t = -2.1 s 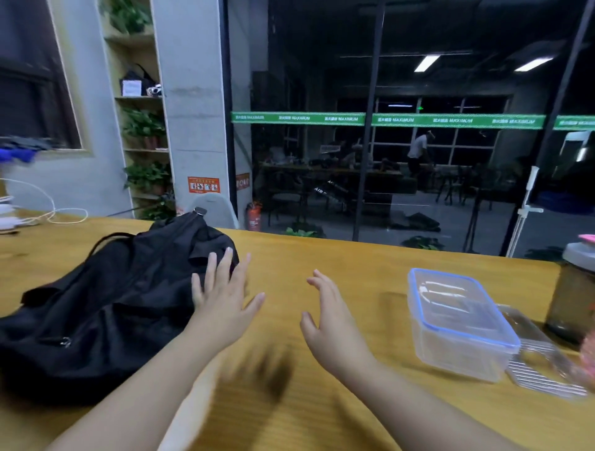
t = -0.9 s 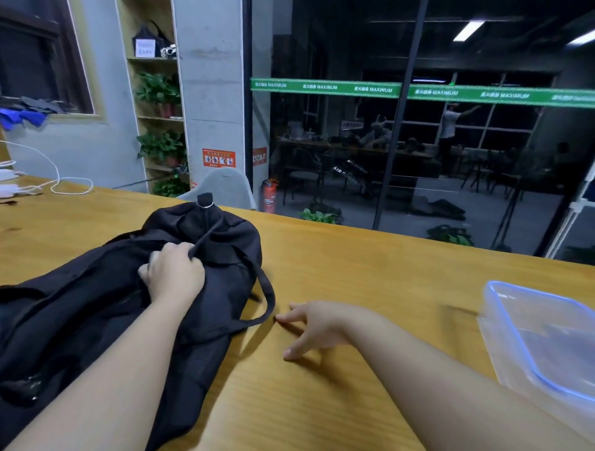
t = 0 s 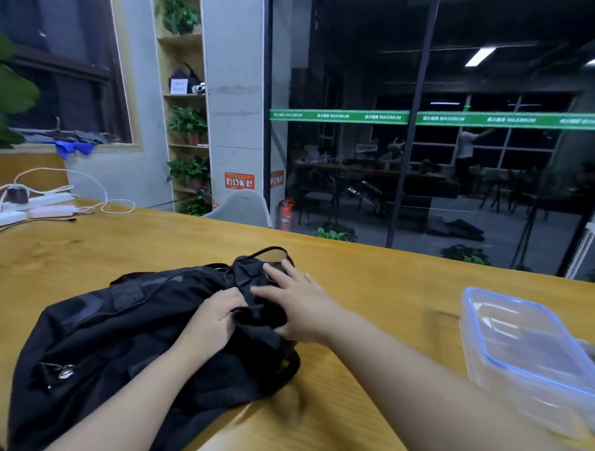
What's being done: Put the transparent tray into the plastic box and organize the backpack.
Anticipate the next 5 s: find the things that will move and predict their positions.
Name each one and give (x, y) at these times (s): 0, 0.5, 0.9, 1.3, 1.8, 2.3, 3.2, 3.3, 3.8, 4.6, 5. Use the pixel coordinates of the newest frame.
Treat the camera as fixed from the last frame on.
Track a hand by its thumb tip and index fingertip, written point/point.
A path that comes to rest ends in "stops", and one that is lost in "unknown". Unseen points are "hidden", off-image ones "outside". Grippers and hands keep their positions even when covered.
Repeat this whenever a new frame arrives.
black duffel bag: (158, 344) (185, 336) (263, 299) (324, 281) (361, 280) (368, 284) (350, 287) (351, 289) (342, 290) (356, 297) (356, 297)
left hand: (249, 310)/(254, 322) (239, 304)/(238, 272) (258, 252)/(259, 246) (283, 221)/(294, 217) (301, 226)/(307, 226) (322, 212)/(328, 209) (381, 288)/(375, 261) (374, 286)/(370, 254) (368, 291)/(366, 264) (439, 302)/(443, 291) (571, 390)/(567, 371)
right hand: (275, 326)/(250, 280) (316, 264)/(307, 261) (376, 243)/(360, 239) (427, 227)/(408, 218) (441, 237)/(449, 236) (439, 250)/(444, 254) (421, 258)/(417, 239) (383, 273)/(387, 249) (378, 300)/(383, 282) (463, 304)/(445, 296) outside

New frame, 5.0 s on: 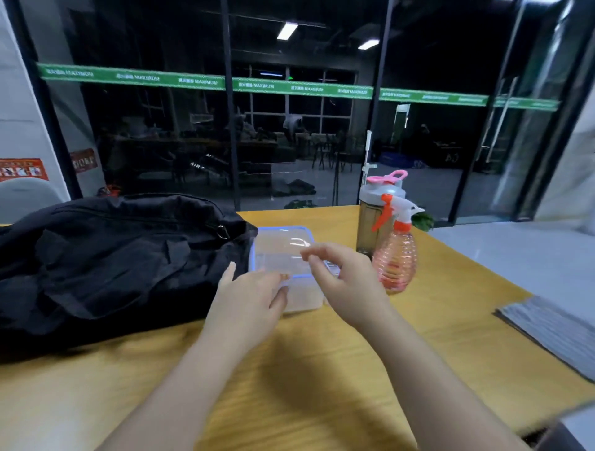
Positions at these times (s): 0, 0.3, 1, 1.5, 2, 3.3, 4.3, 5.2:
gray striped cloth: (556, 330) (556, 330) (569, 328) (570, 328) (492, 274) (307, 381) (295, 368) (299, 337)
left hand: (283, 279)/(290, 267) (369, 306)/(369, 279) (364, 328)/(370, 302) (366, 326)/(362, 293) (365, 322)/(362, 290) (234, 347)/(284, 319) (267, 352)/(259, 339) (297, 359)/(290, 321)
right hand: (311, 258)/(297, 254) (407, 295)/(397, 287) (521, 328)/(537, 342) (545, 325)/(548, 336) (518, 246)/(512, 257) (329, 349)/(316, 345) (308, 335)/(304, 319) (310, 349)/(305, 319)

